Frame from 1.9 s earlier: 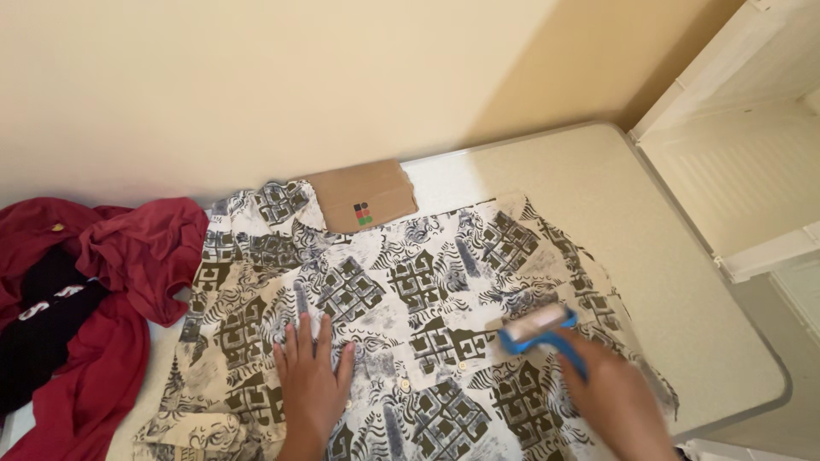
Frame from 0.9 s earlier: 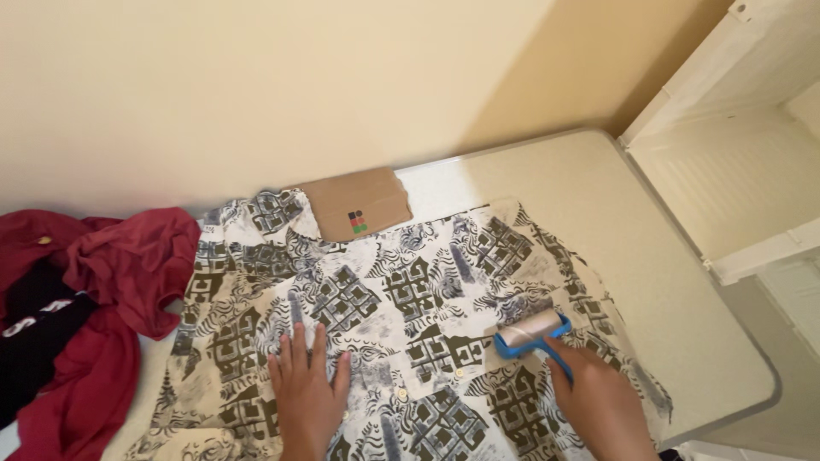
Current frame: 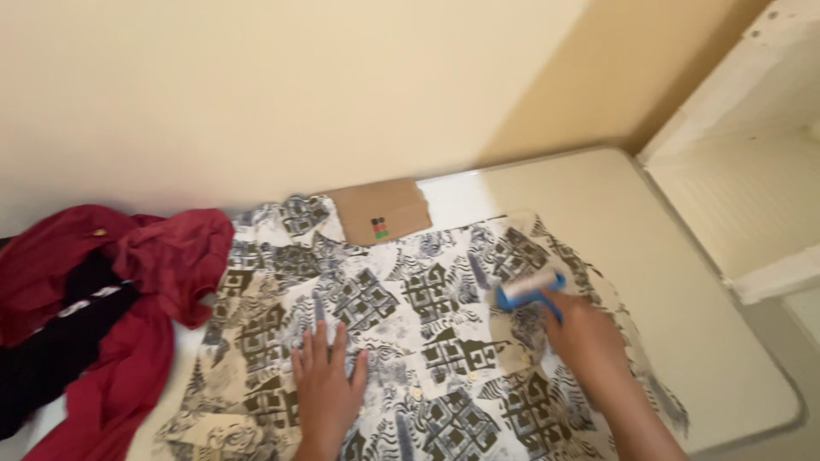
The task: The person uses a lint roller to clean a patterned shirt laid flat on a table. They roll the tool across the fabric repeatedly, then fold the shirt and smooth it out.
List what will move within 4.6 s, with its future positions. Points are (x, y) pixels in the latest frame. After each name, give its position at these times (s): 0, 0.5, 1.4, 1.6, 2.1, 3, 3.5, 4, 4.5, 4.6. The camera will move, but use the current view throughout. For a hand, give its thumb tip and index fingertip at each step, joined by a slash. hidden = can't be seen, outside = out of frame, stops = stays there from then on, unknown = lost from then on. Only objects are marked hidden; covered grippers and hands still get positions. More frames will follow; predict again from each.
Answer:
blue-handled lint roller: (532, 293) (526, 255) (563, 315) (541, 254) (561, 305) (468, 262) (512, 330) (460, 257) (510, 340) (494, 311)
left hand: (363, 353)/(340, 324) (364, 351)/(340, 323) (354, 361)/(317, 328) (349, 363)/(314, 336) (350, 348)/(315, 314) (371, 291)/(346, 260) (375, 295)/(349, 262) (371, 293)/(346, 261) (375, 303)/(346, 270) (375, 303)/(347, 269)
right hand: (546, 312)/(546, 295) (537, 270)/(540, 258) (580, 334)/(583, 316) (551, 271)/(557, 255) (576, 328)/(579, 304) (478, 268)/(479, 263) (526, 344)/(530, 339) (474, 261)/(474, 252) (526, 348)/(529, 342) (512, 317)/(511, 315)

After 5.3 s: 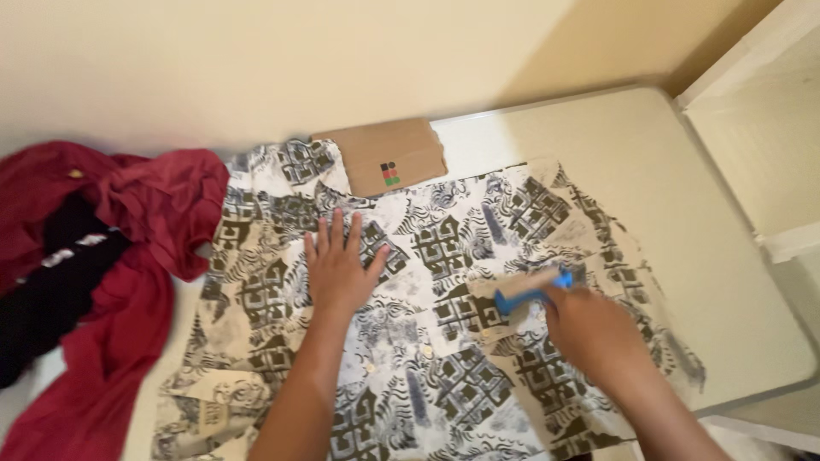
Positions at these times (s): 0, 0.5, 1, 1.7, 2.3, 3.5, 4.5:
blue-handled lint roller: (532, 293) (489, 207) (533, 294) (535, 225) (428, 338) (444, 302) (444, 287)
left hand: (386, 248)/(355, 213) (385, 255)/(362, 221) (490, 372)/(494, 360) (529, 257)/(524, 229) (413, 373)/(404, 339) (427, 328)/(422, 301) (430, 316)/(423, 287)
right hand: (553, 307)/(551, 305) (497, 213)/(500, 205) (535, 317)/(542, 299) (581, 234)/(584, 215) (564, 246)/(573, 219) (564, 242)/(580, 216) (579, 239)/(589, 223)

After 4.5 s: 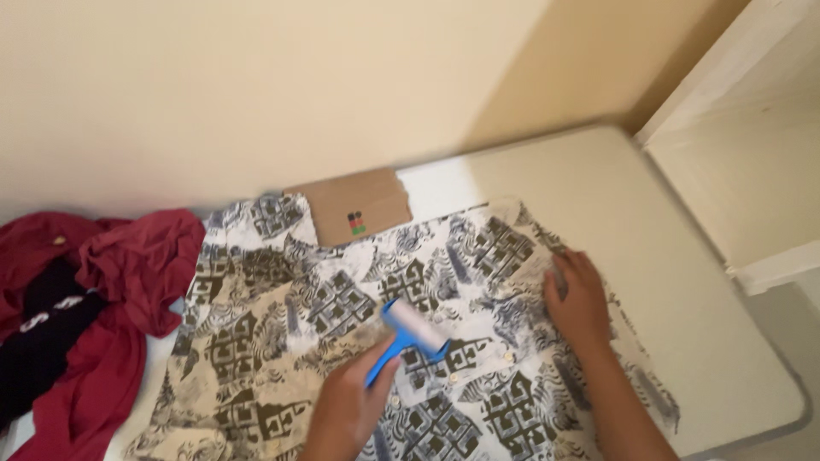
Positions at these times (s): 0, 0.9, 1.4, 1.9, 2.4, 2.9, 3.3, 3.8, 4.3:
blue-handled lint roller: (410, 334) (470, 241) (362, 389) (408, 312) (409, 310) (362, 381) (430, 256) (365, 364) (371, 347)
left hand: (395, 366)/(389, 335) (462, 259)/(455, 239) (347, 423)/(339, 389) (401, 332)/(395, 311) (399, 334)/(392, 306) (353, 419)/(345, 385) (425, 274)/(419, 256) (353, 404)/(347, 374) (362, 374)/(357, 349)
right hand: (549, 274)/(558, 257) (552, 275)/(558, 257) (554, 272)/(562, 252) (485, 350)/(502, 316) (492, 351)/(508, 319) (491, 355)/(508, 321) stops

